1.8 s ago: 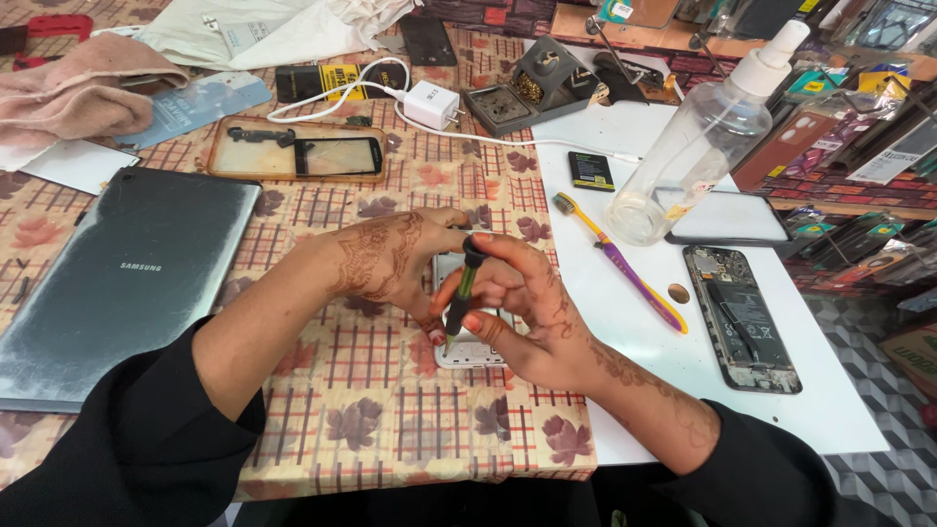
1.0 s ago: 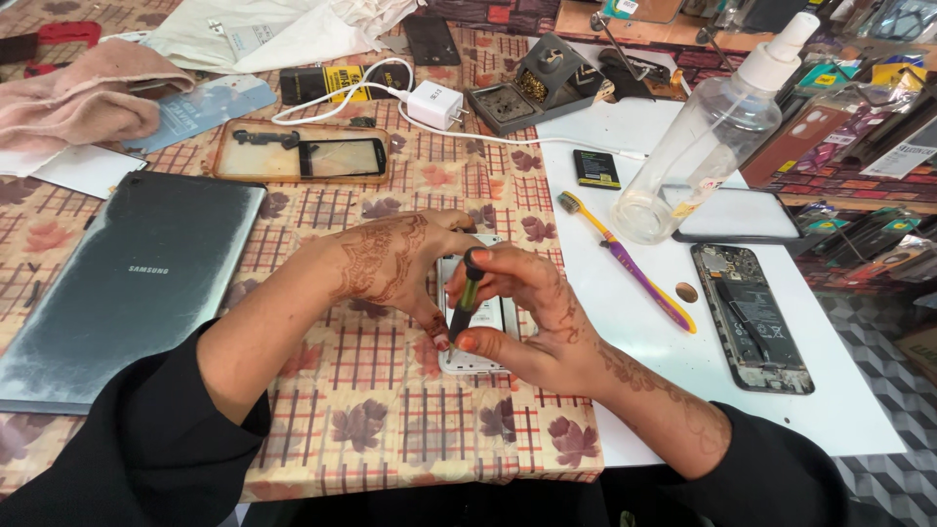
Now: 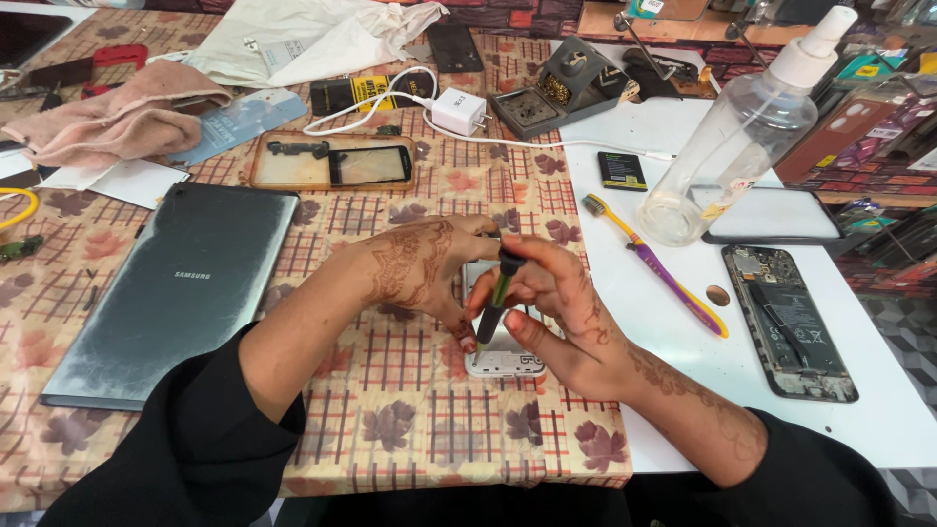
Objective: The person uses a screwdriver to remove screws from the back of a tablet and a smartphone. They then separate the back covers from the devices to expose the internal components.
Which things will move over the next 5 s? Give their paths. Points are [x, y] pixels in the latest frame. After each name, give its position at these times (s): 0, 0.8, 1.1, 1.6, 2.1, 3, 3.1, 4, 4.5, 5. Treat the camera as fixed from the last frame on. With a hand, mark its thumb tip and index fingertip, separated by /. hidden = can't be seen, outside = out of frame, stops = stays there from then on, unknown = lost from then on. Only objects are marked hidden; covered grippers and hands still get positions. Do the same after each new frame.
green and black screwdriver: [496, 300] [494, 300] [495, 296] [495, 293] [496, 303] [515, 287] [519, 283] [508, 281] [568, 229] [559, 235]
left hand: [459, 347]/[499, 276] [458, 349]/[481, 288] [463, 352]/[470, 294] [465, 349]/[485, 282] [459, 329]/[506, 281] [468, 360]/[477, 355] [468, 356]/[476, 351] [416, 257]/[391, 266] [481, 288]/[475, 220] [478, 319]/[476, 249]
right hand: [506, 326]/[507, 241] [512, 344]/[507, 256] [506, 321]/[502, 226] [499, 340]/[510, 232] [497, 338]/[505, 253] [515, 318]/[548, 223] [515, 315]/[550, 222] [507, 313]/[517, 212] [556, 257]/[596, 164] [554, 266]/[572, 171]

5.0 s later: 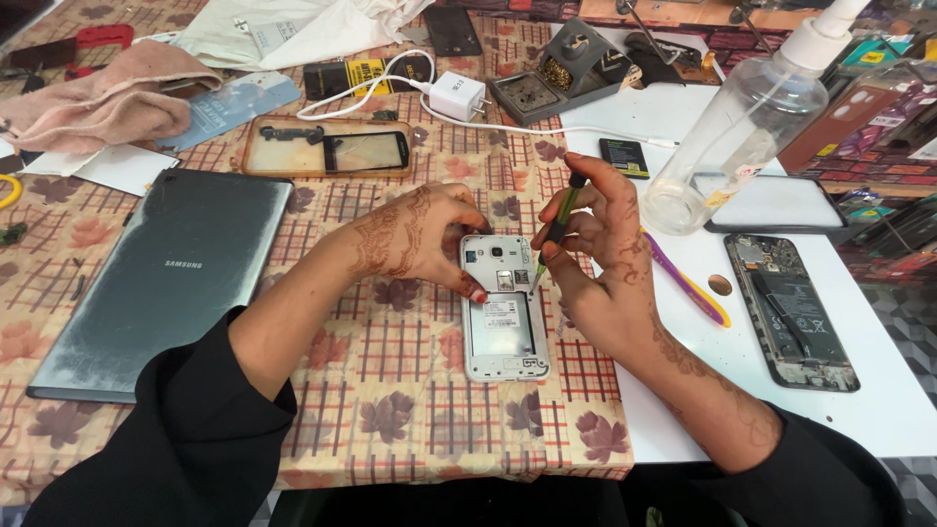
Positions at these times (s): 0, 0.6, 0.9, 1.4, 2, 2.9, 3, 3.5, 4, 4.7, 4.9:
green and black screwdriver: [559, 224] [562, 226] [563, 223] [532, 234] [565, 211] [628, 194] [628, 196] [633, 197] [616, 222] [599, 227] [599, 228]
white smartphone without back cover: [504, 306] [505, 307] [505, 306] [504, 308] [507, 317] [503, 291] stops
left hand: [476, 309]/[474, 239] [477, 305]/[474, 239] [479, 305]/[475, 239] [476, 282]/[478, 237] [478, 311]/[477, 243] [478, 220]/[500, 199] [477, 218]/[498, 199] [469, 219]/[497, 199] [471, 217]/[496, 198] [462, 216]/[490, 196] [463, 217]/[489, 197]
right hand: [553, 255]/[573, 159] [556, 254]/[579, 159] [553, 251]/[583, 158] [521, 262]/[571, 173] [546, 240]/[609, 158] [594, 216]/[700, 175] [593, 217]/[706, 175] [593, 216]/[710, 176] [581, 242]/[677, 167] [566, 252]/[641, 172] [566, 251]/[639, 173]

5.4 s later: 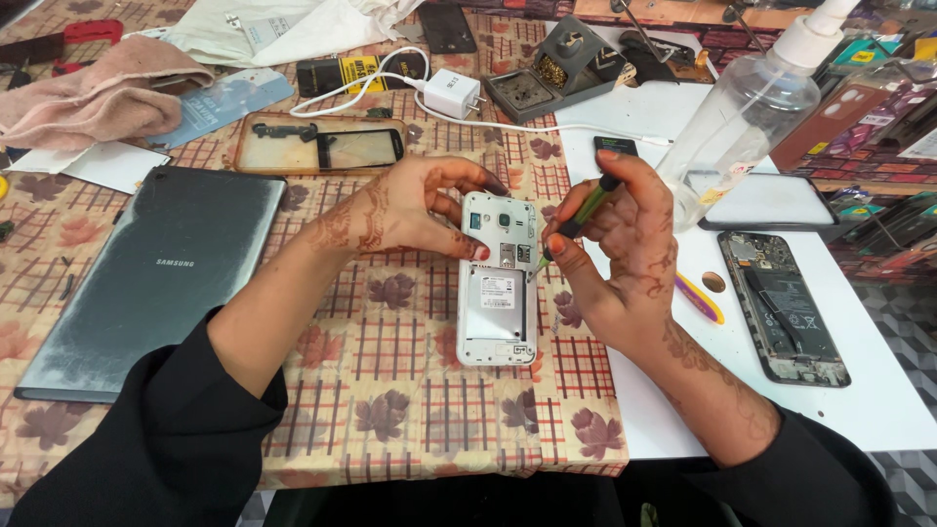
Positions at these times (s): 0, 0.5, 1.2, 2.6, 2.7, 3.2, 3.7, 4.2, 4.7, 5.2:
green and black screwdriver: [578, 220] [552, 226] [536, 237] [544, 216] [546, 215] [542, 221] [530, 230] [536, 218] [536, 218] [538, 211]
left hand: [474, 259]/[502, 197] [474, 264]/[482, 225] [464, 289]/[474, 224] [466, 289]/[476, 226] [465, 289]/[475, 227] [467, 289]/[475, 225] [467, 290]/[475, 222] [465, 283]/[478, 226] [452, 220]/[470, 195] [419, 253]/[407, 225]
right hand: [550, 245]/[608, 158] [532, 253]/[568, 169] [542, 254]/[555, 187] [527, 247]/[568, 169] [529, 242]/[570, 163] [535, 242]/[566, 163] [533, 260]/[546, 176] [532, 253]/[556, 161] [530, 254]/[566, 163] [516, 252]/[562, 148]

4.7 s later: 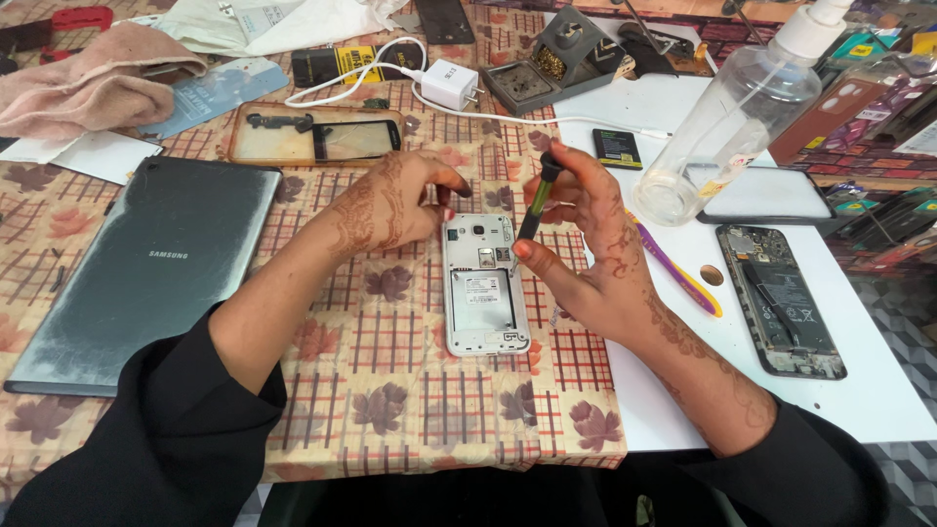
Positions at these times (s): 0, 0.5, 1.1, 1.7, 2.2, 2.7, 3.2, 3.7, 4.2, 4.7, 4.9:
green and black screwdriver: [534, 211] [536, 204] [542, 208] [541, 212] [551, 208] [569, 174] [548, 178] [550, 177] [548, 177] [542, 171] [538, 161]
left hand: [450, 213]/[468, 189] [416, 247]/[404, 218] [395, 237]/[384, 220] [487, 272]/[502, 243] [506, 285]/[504, 265] [396, 236]/[386, 215] [387, 244]/[382, 210] [438, 264]/[428, 198] [441, 288]/[444, 215] [443, 286]/[433, 214] [441, 286]/[433, 224]
right hand: [528, 248]/[565, 155] [514, 245]/[561, 141] [536, 235]/[567, 149] [542, 240]/[562, 159] [543, 231]/[592, 148] [551, 199]/[622, 135] [534, 199]/[589, 144] [535, 201]/[589, 144] [534, 200]/[588, 142] [531, 193]/[577, 135] [524, 183]/[570, 117]

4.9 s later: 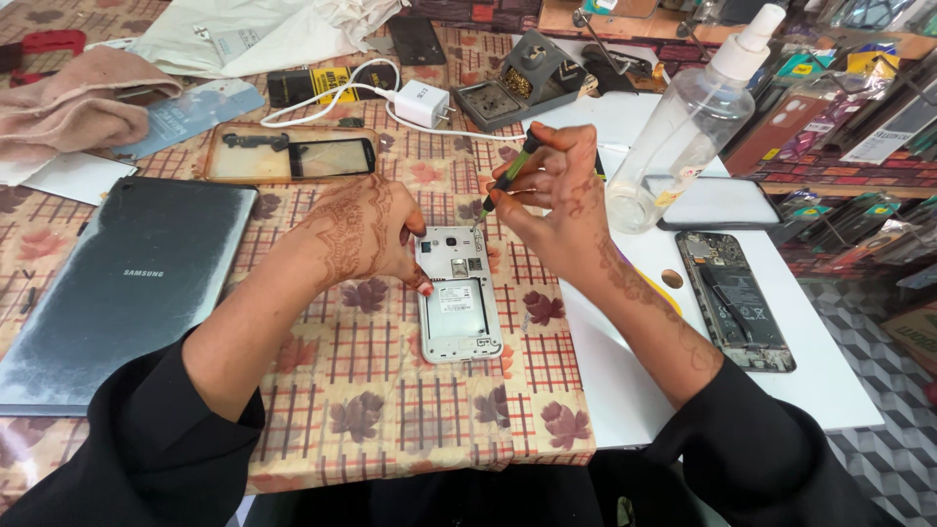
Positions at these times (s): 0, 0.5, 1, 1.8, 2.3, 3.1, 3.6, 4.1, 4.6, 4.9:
green and black screwdriver: [509, 174] [512, 164] [483, 172] [489, 175] [490, 167] [498, 166] [497, 167] [498, 163] [498, 162] [489, 170]
left hand: [420, 297]/[411, 237] [422, 298]/[410, 244] [424, 299]/[414, 240] [434, 254]/[420, 233] [443, 242]/[425, 226] [415, 228]/[427, 223] [426, 241]/[427, 225] [393, 236]/[417, 227] [396, 237]/[416, 228] [401, 237]/[419, 223]
right hand: [498, 196]/[538, 133] [493, 175]/[533, 102] [467, 200]/[485, 131] [485, 181]/[496, 121] [490, 190]/[502, 111] [502, 182]/[525, 97] [500, 182]/[515, 103] [479, 197]/[525, 109] [478, 193]/[523, 109] [492, 194]/[512, 111]

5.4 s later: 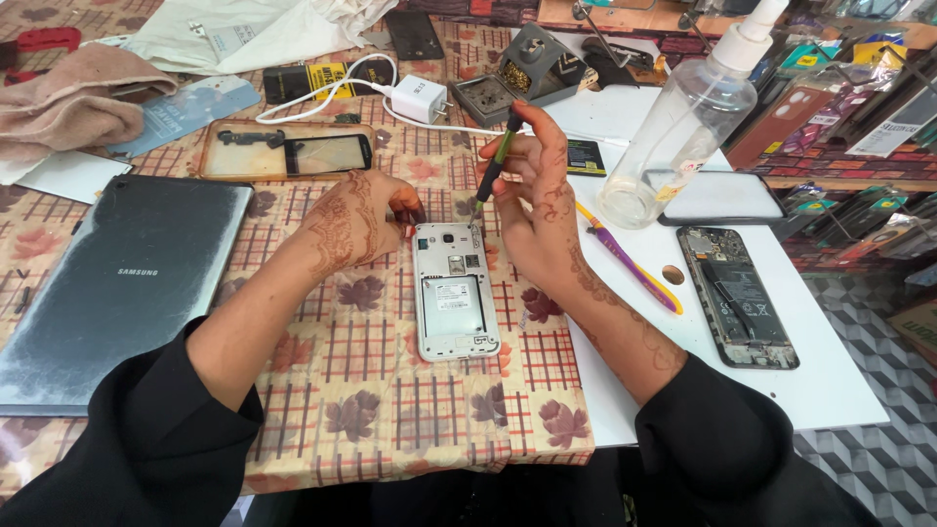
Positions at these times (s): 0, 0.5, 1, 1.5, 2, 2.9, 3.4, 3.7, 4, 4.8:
green and black screwdriver: [496, 161] [498, 168] [505, 163] [520, 140] [511, 136] [490, 138] [493, 136] [501, 134] [509, 132] [503, 143]
left hand: [407, 232]/[418, 220] [446, 236]/[456, 218] [447, 235]/[464, 215] [460, 226]/[473, 220] [452, 234]/[465, 211] [449, 235]/[463, 210] [446, 239]/[463, 211] [448, 237]/[463, 211] [444, 230]/[458, 199] [347, 231]/[350, 214]
right hand: [500, 182]/[517, 101] [501, 194]/[523, 112] [511, 190]/[532, 109] [519, 160]/[565, 88] [510, 163]/[554, 95] [487, 152]/[518, 100] [492, 154]/[525, 99] [496, 149]/[540, 90] [504, 151]/[549, 86] [499, 171]/[531, 100]

